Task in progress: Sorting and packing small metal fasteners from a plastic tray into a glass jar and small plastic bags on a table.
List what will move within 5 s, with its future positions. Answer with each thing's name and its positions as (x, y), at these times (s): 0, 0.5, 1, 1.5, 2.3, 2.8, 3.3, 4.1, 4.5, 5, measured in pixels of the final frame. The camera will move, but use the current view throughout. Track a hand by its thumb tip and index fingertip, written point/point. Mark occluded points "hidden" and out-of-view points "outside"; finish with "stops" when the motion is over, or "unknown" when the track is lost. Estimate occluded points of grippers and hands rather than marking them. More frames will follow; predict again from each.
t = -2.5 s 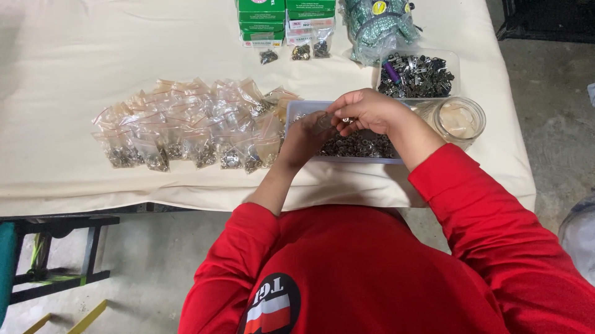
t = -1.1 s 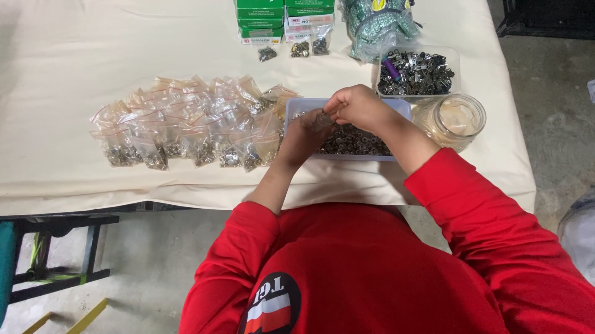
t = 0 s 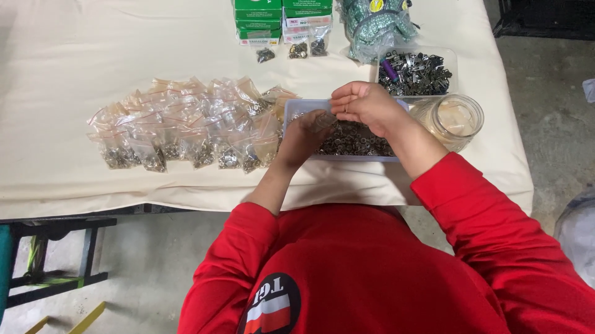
small zip bag of metal fasteners: (321, 123) (322, 123) (334, 122) (319, 135) (231, 156) (177, 158) (172, 150) (172, 147) stops
left hand: (335, 129)/(327, 113) (335, 130)/(331, 111) (335, 136)/(336, 118) (322, 145)/(316, 142) (228, 160)/(237, 155) (169, 163)/(174, 152) (176, 169)/(147, 157) (173, 150)/(145, 153) (173, 145)/(144, 154) (168, 148)/(137, 155)
right hand: (347, 109)/(333, 97) (352, 121)/(328, 116) (342, 111)/(337, 111) (336, 138)/(328, 112) (405, 170)/(399, 157) (402, 174)/(395, 161) (400, 178)/(393, 167) (480, 139)/(475, 129) (486, 117)/(464, 106) (456, 117)/(460, 111)

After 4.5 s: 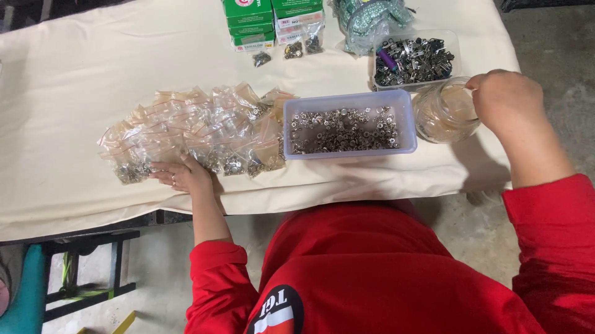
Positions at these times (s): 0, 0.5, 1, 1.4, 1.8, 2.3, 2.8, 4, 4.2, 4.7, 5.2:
small clear zip bag: hidden hidden hidden hidden hidden (460, 93) (359, 124) (319, 159) (335, 170) (330, 199) (327, 182)
left hand: (178, 155)/(152, 167) (172, 159)/(145, 168) (179, 141)/(142, 145) (189, 134)/(152, 132) (199, 130)/(157, 127) (245, 130)/(205, 110) (332, 145)/(335, 127) (334, 160)/(332, 152) (342, 160)/(346, 149) (338, 200)/(351, 181) (329, 189)/(336, 172)
right hand: (490, 96)/(465, 87) (458, 99)/(463, 93) (456, 93)/(476, 89) (459, 105)/(449, 113) (449, 106)/(445, 114) (478, 81)/(477, 80) (377, 112)/(376, 110) (336, 161)/(329, 155) (344, 173)/(331, 161) (349, 190)/(330, 194) (335, 173)/(322, 171)

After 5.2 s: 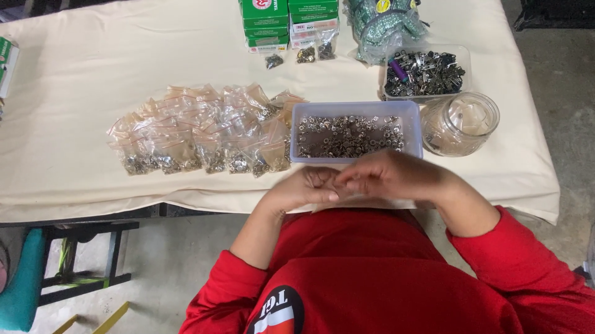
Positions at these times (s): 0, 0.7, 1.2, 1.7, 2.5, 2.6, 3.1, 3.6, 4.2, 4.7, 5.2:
small clear zip bag: (337, 190) (301, 127) (315, 122) (319, 123) (333, 129) (333, 130) (344, 123) (343, 126) (346, 125) stops
handful of silver metal fasteners: hidden hidden hidden hidden (367, 133) (369, 131) (367, 99) (366, 103) stops
left hand: (338, 198)/(346, 181) (312, 131)/(304, 108) (328, 133)/(321, 105) (333, 127)/(326, 104) (344, 136)/(339, 115) (343, 136)/(340, 115) (358, 132)/(349, 109) (356, 131)/(347, 110) (360, 132)/(351, 109) (362, 133)/(351, 105) (362, 134)/(353, 110)
right hand: (347, 182)/(333, 180) (351, 135)/(350, 134) (346, 155)/(342, 142) (353, 138)/(352, 131) (363, 125)/(358, 119) (363, 127)/(360, 119) (362, 110)/(353, 99) (360, 110)/(352, 101) (362, 108)/(355, 100) (368, 113)/(354, 107) (367, 114)/(355, 105)

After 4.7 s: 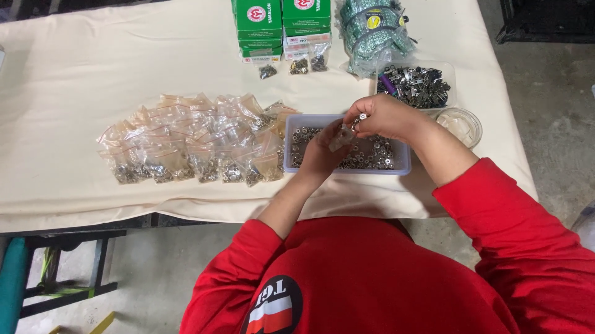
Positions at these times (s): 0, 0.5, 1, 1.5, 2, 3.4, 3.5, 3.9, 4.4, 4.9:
right hand: (359, 128)/(346, 121) (358, 128)/(347, 119) (364, 119)/(356, 111) (361, 119)/(351, 111) (358, 126)/(346, 119) (367, 119)/(356, 109) (362, 123)/(351, 113) (356, 124)/(347, 115) stops

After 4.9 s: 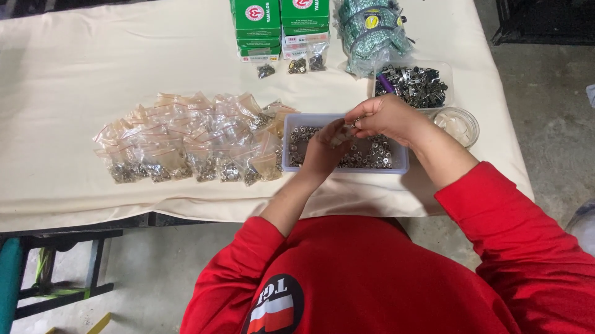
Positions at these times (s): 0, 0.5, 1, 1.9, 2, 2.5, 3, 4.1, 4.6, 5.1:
small clear zip bag: (340, 135) (340, 134) (337, 135) (339, 134) (338, 135) (337, 135) (338, 134) (314, 125) (311, 129) (321, 131)
left hand: (356, 142)/(348, 121) (353, 142)/(346, 120) (351, 141)/(342, 119) (354, 140)/(345, 119) (356, 138)/(347, 118) (353, 139)/(346, 115) (351, 137)/(344, 117) (325, 127)/(312, 102) (321, 131)/(309, 105) (334, 136)/(323, 110)
right hand: (358, 126)/(346, 118) (354, 126)/(342, 115) (362, 116)/(353, 106) (360, 122)/(347, 115) (354, 123)/(342, 119) (359, 123)/(349, 114) (356, 122)/(336, 124) (352, 161)/(332, 144) (344, 148)/(338, 145) (359, 134)/(354, 128)

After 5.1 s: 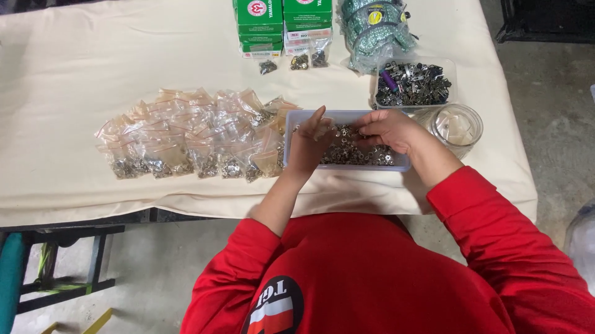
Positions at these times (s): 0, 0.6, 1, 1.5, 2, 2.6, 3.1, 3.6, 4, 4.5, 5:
small clear zip bag: (323, 129) (328, 131) (327, 130) (326, 132) (326, 132) (326, 135) (327, 133) (326, 134) (325, 134) (327, 142) (329, 141)
left hand: (335, 133)/(324, 107) (341, 138)/(329, 110) (340, 138)/(330, 109) (345, 137)/(333, 106) (345, 138)/(334, 107) (345, 141)/(332, 110) (343, 141)/(332, 109) (343, 141)/(334, 109) (342, 137)/(339, 121) (332, 150)/(317, 107) (333, 156)/(338, 143)
right hand: (361, 132)/(355, 125) (344, 124)/(333, 115) (341, 125)/(332, 114) (345, 117)/(335, 106) (343, 117)/(331, 111) (343, 121)/(329, 119) (343, 115)/(328, 117) (341, 118)/(326, 121) (333, 120)/(316, 122) (335, 147)/(318, 128) (331, 135)/(337, 133)

